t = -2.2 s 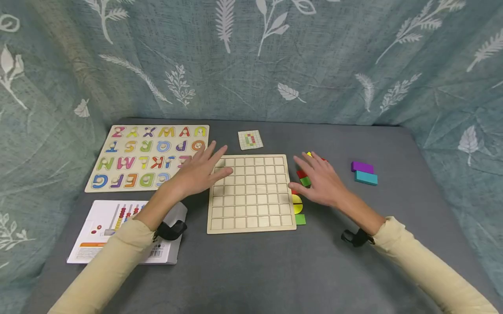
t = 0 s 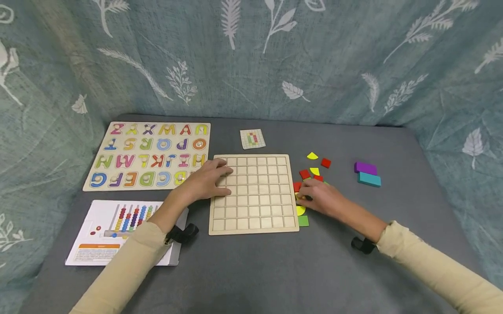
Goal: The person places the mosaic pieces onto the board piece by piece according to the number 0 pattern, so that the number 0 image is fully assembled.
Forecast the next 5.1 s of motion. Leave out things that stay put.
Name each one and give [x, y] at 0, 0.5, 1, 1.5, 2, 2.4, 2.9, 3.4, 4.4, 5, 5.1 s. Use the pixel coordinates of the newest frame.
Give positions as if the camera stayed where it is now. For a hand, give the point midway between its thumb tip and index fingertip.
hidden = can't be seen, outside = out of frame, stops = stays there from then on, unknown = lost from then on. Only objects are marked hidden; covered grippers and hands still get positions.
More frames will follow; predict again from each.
yellow quarter-circle tile: [299, 199] [299, 198] [299, 199] [300, 197] [305, 181] [277, 181] [244, 173] stops
right hand: [287, 201] [286, 201] [286, 202] [286, 201] [289, 185] [265, 183] [235, 174] [232, 175] [245, 182] [294, 207] [293, 207]

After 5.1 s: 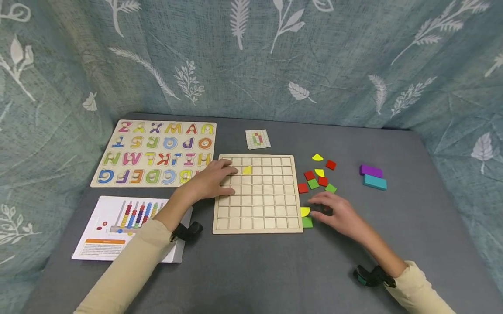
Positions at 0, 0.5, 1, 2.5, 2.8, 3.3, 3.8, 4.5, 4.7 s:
yellow quarter-circle tile: [305, 211] [305, 211] [305, 211] [308, 209] [309, 208] [310, 207] [310, 207] [311, 203] [308, 195]
right hand: [298, 207] [294, 205] [293, 205] [295, 206] [293, 207] [293, 207] [293, 207] [294, 204] [291, 197]

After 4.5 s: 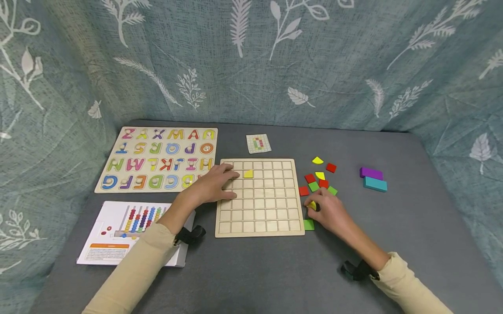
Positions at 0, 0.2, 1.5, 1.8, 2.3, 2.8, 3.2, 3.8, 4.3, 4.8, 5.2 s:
yellow quarter-circle tile: [312, 205] [309, 197] hidden [268, 174] stops
right hand: [295, 206] [291, 199] [254, 178] [268, 172] [317, 166] stops

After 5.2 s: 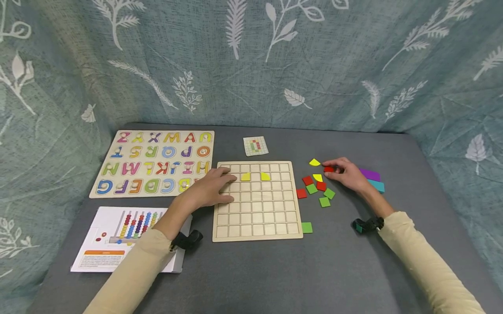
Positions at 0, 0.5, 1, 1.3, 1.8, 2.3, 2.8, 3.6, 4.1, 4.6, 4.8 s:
red square tile: [329, 169] [330, 169] [330, 163] [302, 158] [258, 169] [256, 176] stops
right hand: [312, 169] [312, 169] [312, 164] [287, 159] [245, 172] [243, 179] [263, 168] [292, 190] stops

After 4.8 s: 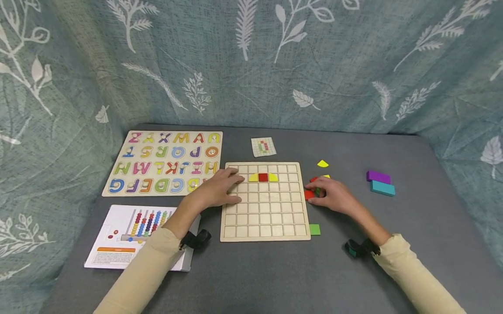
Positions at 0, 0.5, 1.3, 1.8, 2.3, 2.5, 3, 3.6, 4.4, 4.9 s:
red square tile: [310, 194] [310, 195] [310, 188] [277, 187] stops
right hand: [297, 194] [296, 194] [297, 190] [265, 188] [261, 187] [261, 187] [262, 187] [261, 189] [276, 183] [310, 180]

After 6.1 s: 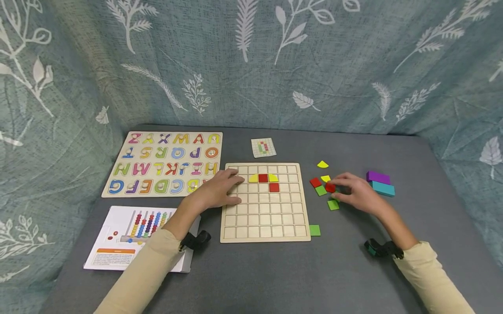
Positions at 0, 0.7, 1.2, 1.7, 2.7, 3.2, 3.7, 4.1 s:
red square tile: [330, 188] [330, 188] [330, 188] [330, 188] [331, 187] [315, 186] [279, 197] [276, 197]
right hand: [318, 190] [316, 190] [315, 190] [315, 190] [315, 189] [300, 189] [265, 199] [262, 199]

